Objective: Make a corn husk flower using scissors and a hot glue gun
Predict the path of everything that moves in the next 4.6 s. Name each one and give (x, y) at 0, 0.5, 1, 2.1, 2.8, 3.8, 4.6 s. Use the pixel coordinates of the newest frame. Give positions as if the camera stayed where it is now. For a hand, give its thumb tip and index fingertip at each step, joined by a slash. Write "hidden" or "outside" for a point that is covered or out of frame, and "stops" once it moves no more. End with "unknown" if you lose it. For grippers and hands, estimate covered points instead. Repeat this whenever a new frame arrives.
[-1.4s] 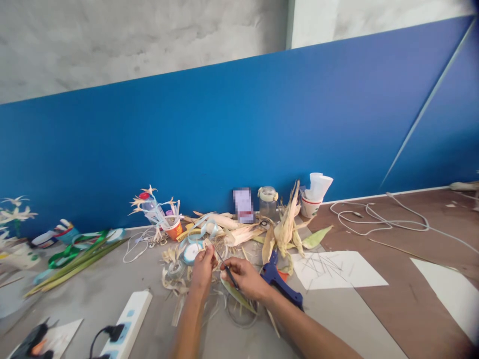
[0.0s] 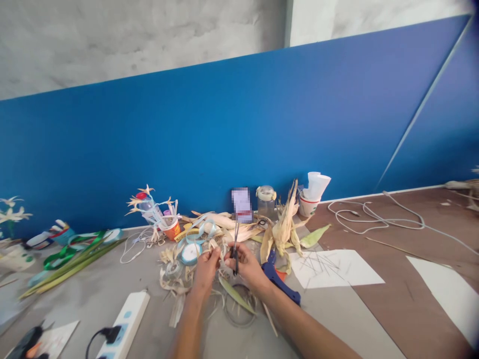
black-handled scissors: (236, 250) (235, 250) (230, 260) (224, 265) (226, 267) (221, 273) (222, 273)
small pale corn husk piece: (220, 251) (223, 254) (221, 254) (217, 255) (213, 254) stops
left hand: (220, 247)/(217, 260) (225, 249)/(221, 254) (221, 248)/(218, 255) (217, 248)/(215, 254) (211, 246)/(210, 253) stops
right hand: (225, 262)/(228, 247) (225, 260)/(230, 250) (224, 265)/(224, 257) (222, 273)/(219, 270) (222, 273)/(220, 269) (218, 280)/(217, 277) (220, 279)/(217, 277)

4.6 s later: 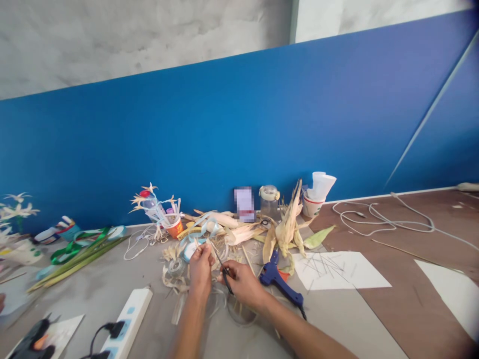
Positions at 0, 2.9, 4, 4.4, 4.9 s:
black-handled scissors: (224, 272) (238, 279) stops
small pale corn husk piece: (212, 254) (233, 245) (243, 256) stops
left hand: (211, 244)/(209, 252) (225, 247)/(229, 242) (241, 265)/(244, 267) (239, 264)/(244, 263) (240, 263)/(241, 267)
right hand: (222, 278)/(219, 276) (242, 243)/(241, 248) (243, 254)/(247, 261) stops

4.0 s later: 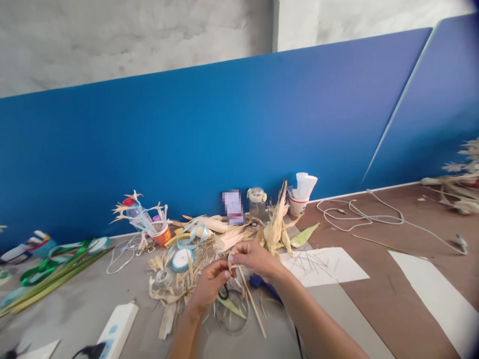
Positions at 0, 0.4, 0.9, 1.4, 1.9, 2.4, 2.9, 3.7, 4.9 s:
small pale corn husk piece: (231, 261) (230, 261) (229, 259) (229, 263) (228, 264) (219, 257) (222, 259) (230, 262) (229, 263)
left hand: (230, 270)/(233, 271) (228, 269)/(232, 268) (228, 269)/(230, 272) (228, 270)/(230, 272) (227, 269)/(228, 270) (217, 258)/(216, 258) (221, 261)/(221, 259) (228, 270)/(227, 261) (230, 267)/(228, 266)
right hand: (230, 259)/(235, 266) (232, 257)/(235, 265) (230, 260)/(235, 263) (228, 259)/(234, 260) (229, 252)/(235, 254) (231, 251)/(234, 259) (234, 256)/(232, 263) (237, 265)/(235, 271) (241, 247)/(247, 256)

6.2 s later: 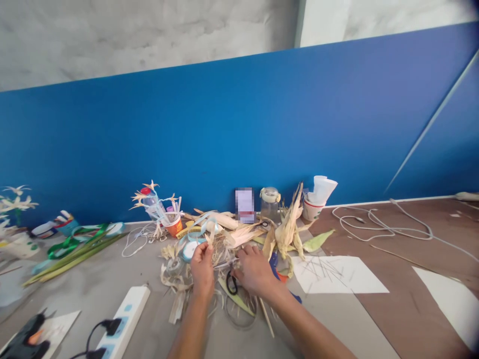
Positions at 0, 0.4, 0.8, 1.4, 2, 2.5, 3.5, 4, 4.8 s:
black-handled scissors: (231, 278) (232, 277) (231, 274) (231, 266) (236, 254) (242, 247) (253, 253) (257, 258) (262, 261)
small pale corn husk piece: (210, 240) (207, 236) (206, 236) (206, 236) (206, 236) (209, 236) (220, 244) (223, 244) (225, 248)
left hand: (212, 245)/(210, 244) (208, 244)/(206, 244) (205, 244)/(204, 243) (204, 244)/(203, 243) (205, 244)/(204, 244) (208, 244)/(206, 244) (218, 247)/(219, 247) (220, 250)/(222, 250) (223, 252)/(225, 253)
right hand: (235, 272)/(238, 260) (235, 285)/(234, 265) (232, 282)/(237, 252) (237, 275)/(237, 262) (241, 264)/(234, 254) (238, 253)/(232, 250) (262, 262)/(258, 265) (269, 267)/(265, 272) (277, 268)/(271, 275)

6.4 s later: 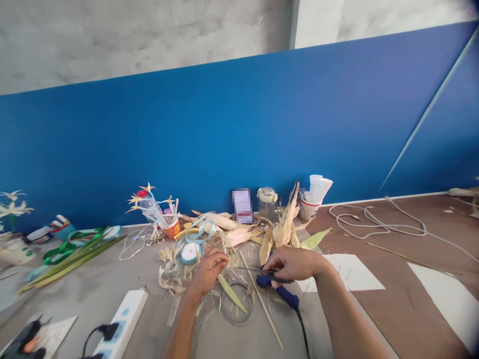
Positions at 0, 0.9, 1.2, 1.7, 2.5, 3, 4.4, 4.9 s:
black-handled scissors: (259, 269) (259, 270) (259, 269) (258, 266) (258, 266) (237, 260) (231, 282) (231, 282)
small pale corn husk piece: (227, 259) (227, 260) (224, 255) (224, 255) (225, 256) (215, 244) (225, 249) (226, 252)
left hand: (226, 261)/(230, 263) (227, 262)/(230, 264) (223, 257)/(225, 257) (224, 257)/(225, 257) (226, 259)/(227, 259) (215, 247)/(214, 247) unknown
right hand: (276, 285)/(271, 285) (276, 284)/(271, 285) (275, 286)/(269, 282) (272, 281)/(270, 282) (278, 276)/(271, 281) (243, 269)/(245, 261) (231, 249)/(234, 255) (233, 250)/(235, 258)

